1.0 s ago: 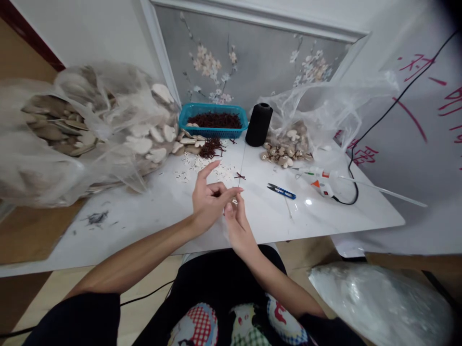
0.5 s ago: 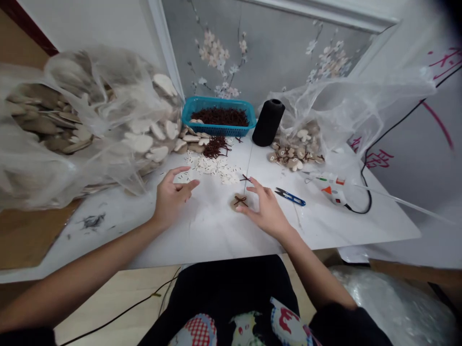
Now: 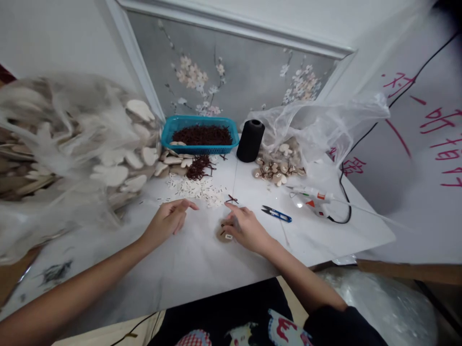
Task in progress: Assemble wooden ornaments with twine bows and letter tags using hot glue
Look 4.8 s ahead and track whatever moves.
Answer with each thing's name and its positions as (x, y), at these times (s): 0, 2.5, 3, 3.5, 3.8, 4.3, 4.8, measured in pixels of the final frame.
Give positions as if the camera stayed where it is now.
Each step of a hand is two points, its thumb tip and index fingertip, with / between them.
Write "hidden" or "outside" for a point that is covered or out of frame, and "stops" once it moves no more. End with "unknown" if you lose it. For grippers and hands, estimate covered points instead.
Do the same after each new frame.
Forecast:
beige wooden ornament cutout: hidden hidden hidden (146, 231) (185, 232) (227, 194) (231, 204)
white hot glue gun: (315, 202) (315, 202) (315, 202) (315, 202) (315, 202) (327, 198) (277, 215)
left hand: (190, 200)/(197, 211) (237, 305)/(269, 292) (195, 264)/(200, 228) (155, 245)/(154, 232) (190, 241)/(192, 238) (226, 204)/(230, 200) (233, 215)/(228, 210)
right hand: (226, 231)/(224, 205) (221, 286)/(215, 291) unknown

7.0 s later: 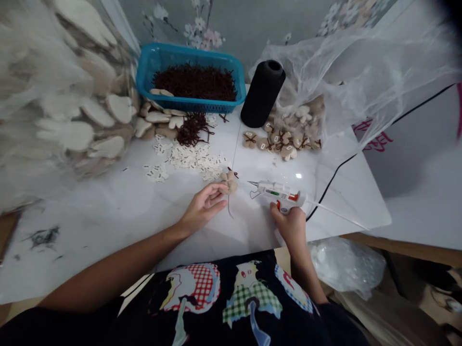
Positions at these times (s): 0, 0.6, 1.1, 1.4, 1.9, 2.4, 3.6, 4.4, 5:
beige wooden ornament cutout: (229, 183) (231, 183) (231, 183) (230, 183) (230, 186) (208, 192) (191, 199) (198, 196) (209, 193)
white hot glue gun: (283, 195) (276, 198) (277, 199) (278, 198) (321, 183) hidden (316, 180) stops
left hand: (229, 202)/(226, 190) (232, 204)/(230, 193) (231, 204)/(229, 192) (229, 204)/(227, 190) (232, 205)/(229, 194) (207, 203)/(207, 200) (179, 209)/(187, 203) (184, 204)/(193, 198) (196, 208)/(204, 202)
right hand: (271, 204)/(277, 219) (265, 208)/(275, 223) (266, 208)/(275, 223) (267, 208)/(276, 222) (307, 185)/(314, 189) unknown

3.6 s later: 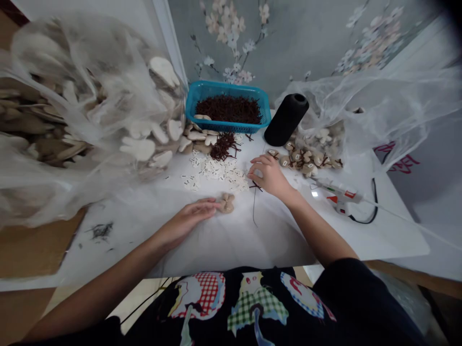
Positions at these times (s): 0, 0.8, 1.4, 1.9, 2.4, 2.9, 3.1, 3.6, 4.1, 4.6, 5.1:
beige wooden ornament cutout: (226, 203) (232, 201) (242, 198) (254, 199) (253, 199) (251, 199) (252, 198) (251, 211) (248, 211) stops
dark brown twine bow: (256, 186) (256, 186) (256, 186) (256, 186) (256, 186) (256, 186) (256, 186) (256, 186) (256, 184) (256, 184) (249, 206)
small white letter tag: hidden (271, 203) (269, 203) (256, 204) (254, 204) (253, 203) (254, 204) (253, 219) (248, 218) stops
left hand: (217, 210)/(221, 207) (222, 206)/(228, 202) (232, 211)/(238, 207) (251, 214)/(253, 204) (248, 214)/(251, 205) (248, 213)/(252, 205) (247, 213)/(252, 205) (243, 216)/(248, 215) (239, 212)/(244, 213) stops
right hand: (249, 175)/(251, 175) (276, 204)/(274, 202) (272, 202)/(269, 203) (261, 204)/(258, 205) (258, 203)/(255, 205) (264, 214)/(255, 214) (262, 213)/(254, 214) (267, 184)/(263, 184) (260, 181)/(257, 182) (259, 182)/(257, 182) (255, 203)/(253, 205)

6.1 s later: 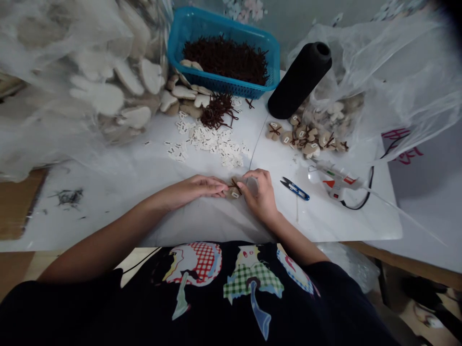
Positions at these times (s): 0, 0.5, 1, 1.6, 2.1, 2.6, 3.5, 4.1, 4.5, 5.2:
right hand: (241, 183)/(243, 179) (241, 184)/(243, 181) (245, 191)/(244, 187) (241, 194)/(237, 190) (243, 189)/(240, 177) (241, 189)/(233, 182) (248, 186)/(248, 173) (247, 189)/(240, 175) (246, 188)/(242, 186) (243, 188)/(241, 188)

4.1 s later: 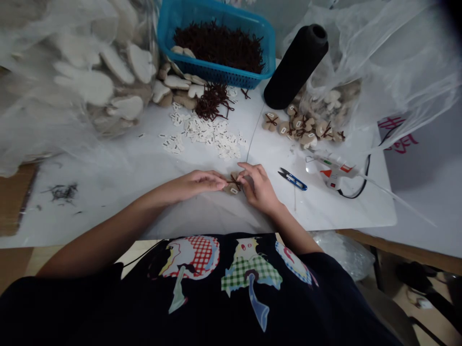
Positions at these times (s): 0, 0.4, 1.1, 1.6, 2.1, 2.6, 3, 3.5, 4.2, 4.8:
beige wooden ornament cutout: (233, 184) (233, 184) (233, 184) (234, 183) (234, 183) (234, 184) (239, 182) (246, 190) (260, 180) (261, 186)
blue thread snips: (292, 179) (292, 179) (292, 179) (292, 179) (292, 179) (292, 179) (292, 178) (286, 180) (281, 183) (282, 181)
dark brown twine bow: (235, 181) (235, 180) (234, 180) (235, 180) (234, 180) (235, 182) (238, 184) (246, 193) (263, 182) (260, 188)
small white letter tag: (234, 189) (234, 190) (234, 190) (234, 190) (234, 190) (234, 191) hidden hidden (256, 185) hidden
left hand: (225, 186)/(230, 186) (227, 186)/(232, 187) (226, 185)/(231, 185) (226, 185)/(231, 186) (225, 185)/(229, 186) (226, 186)/(230, 185) (231, 199)/(234, 188) (237, 207)/(245, 195) (248, 191)/(253, 179) (243, 208)/(254, 190)
right hand: (244, 180)/(236, 166) (242, 179)/(239, 177) (240, 179)/(237, 180) (256, 169)/(252, 173) (242, 184)/(240, 182) (256, 179)/(255, 172) (288, 182)/(292, 173) (283, 185)/(281, 176) (270, 180)/(265, 184) (278, 188)/(273, 174)

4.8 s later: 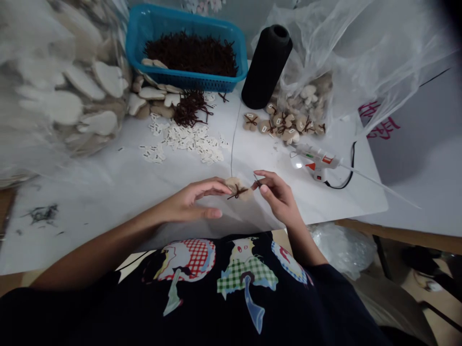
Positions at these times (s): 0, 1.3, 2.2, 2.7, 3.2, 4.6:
beige wooden ornament cutout: (238, 189) (238, 203) (240, 206) (240, 206) (241, 206) (237, 190)
blue thread snips: (260, 183) (256, 199) (260, 202) (259, 203) (262, 203) (273, 193)
dark brown twine bow: (238, 192) (237, 207) (239, 211) (239, 210) (239, 209) (239, 197)
left hand: (221, 214)/(232, 195) (211, 230)/(232, 205) (209, 227)/(234, 207) (209, 226)/(234, 206) (216, 231)/(237, 207) (222, 220)/(234, 196)
right hand: (257, 190)/(253, 176) (255, 206)/(247, 197) (256, 208)/(249, 202) (254, 208)/(247, 203) (262, 208)/(257, 199) (251, 195)/(251, 193)

